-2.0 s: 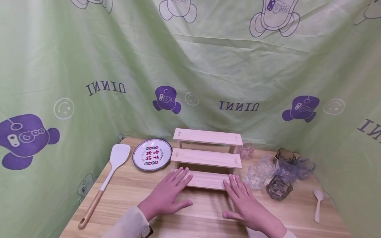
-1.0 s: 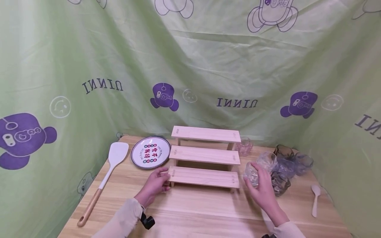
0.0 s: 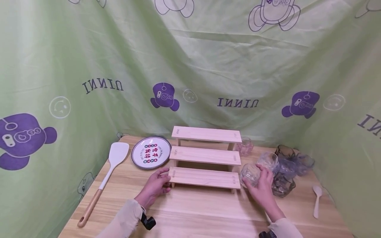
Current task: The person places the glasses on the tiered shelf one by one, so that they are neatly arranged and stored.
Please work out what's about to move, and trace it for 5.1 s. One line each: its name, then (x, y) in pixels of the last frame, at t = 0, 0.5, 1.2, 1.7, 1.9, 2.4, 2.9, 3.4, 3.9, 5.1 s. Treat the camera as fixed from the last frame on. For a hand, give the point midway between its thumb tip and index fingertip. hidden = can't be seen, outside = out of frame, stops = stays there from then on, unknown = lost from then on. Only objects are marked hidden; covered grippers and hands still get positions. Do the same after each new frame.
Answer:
clear glass: (251, 175) (251, 176) (258, 166) (230, 137) (212, 130) (187, 126) (185, 125) stops
dark smoky glass: (283, 185) (283, 185) (283, 185) (283, 185) (283, 185) (283, 185) (283, 185) (283, 185) (283, 185) (270, 180)
right hand: (252, 173) (250, 173) (256, 160) (228, 133) (209, 126) (184, 121) (182, 119) (205, 124) (271, 151) (280, 178)

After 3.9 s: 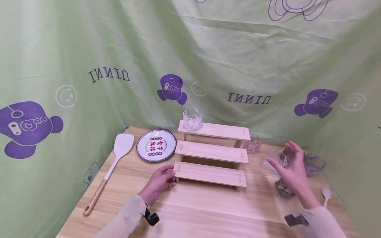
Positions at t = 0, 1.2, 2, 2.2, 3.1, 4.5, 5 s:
dark smoky glass: (283, 188) (282, 183) (282, 185) (282, 186) (281, 186) (276, 183) (268, 159)
right hand: (282, 151) (289, 179) (286, 180) (285, 181) (280, 182) (275, 178) (267, 152)

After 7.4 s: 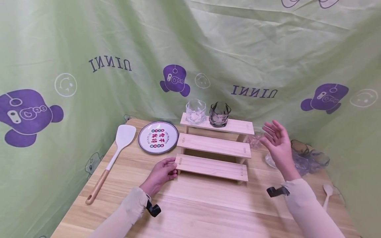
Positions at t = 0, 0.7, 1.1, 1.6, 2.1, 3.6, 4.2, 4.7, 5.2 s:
clear glass: (271, 160) (271, 160) (273, 160) (269, 168) (270, 171) (272, 173) (271, 173) (271, 158) (265, 126)
right hand: (268, 129) (284, 141) (274, 147) (266, 161) (271, 166) (274, 171) (272, 171) (271, 154) (265, 120)

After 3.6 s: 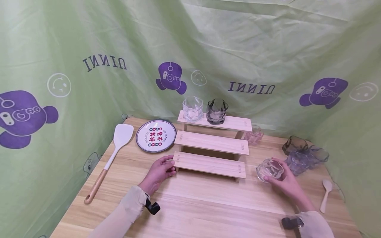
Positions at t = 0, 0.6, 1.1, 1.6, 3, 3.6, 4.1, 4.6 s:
clear glass: (269, 171) (269, 170) (269, 155) (262, 123) (241, 116) stops
blue glass: (297, 162) (297, 162) (297, 162) (297, 162) (297, 162) (297, 162) (292, 163) (287, 164)
right hand: (272, 168) (270, 168) (269, 151) (262, 117) (250, 115) (295, 140) (303, 150) (298, 153)

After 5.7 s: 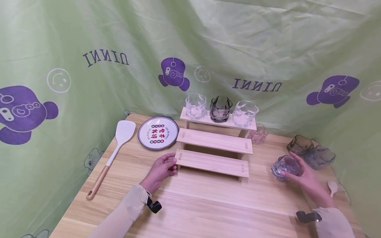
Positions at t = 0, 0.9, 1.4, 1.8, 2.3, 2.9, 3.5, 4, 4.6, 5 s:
blue glass: (286, 168) (285, 168) (285, 168) (284, 167) (280, 156) (228, 142) (195, 131) stops
right hand: (289, 163) (287, 164) (286, 164) (285, 163) (282, 153) (224, 140) (192, 129) (191, 127) (216, 137) (270, 132)

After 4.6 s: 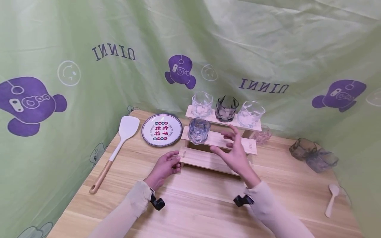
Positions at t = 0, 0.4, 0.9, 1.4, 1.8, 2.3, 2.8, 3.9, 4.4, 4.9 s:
pink glass: (263, 136) (263, 136) (264, 136) (266, 138) (266, 141) (267, 144) (269, 146) (269, 147) (271, 142) (254, 137)
right hand: (222, 136) (276, 133) (269, 128) (270, 131) (268, 135) (267, 139) (270, 143) (267, 143) (271, 135) (250, 133)

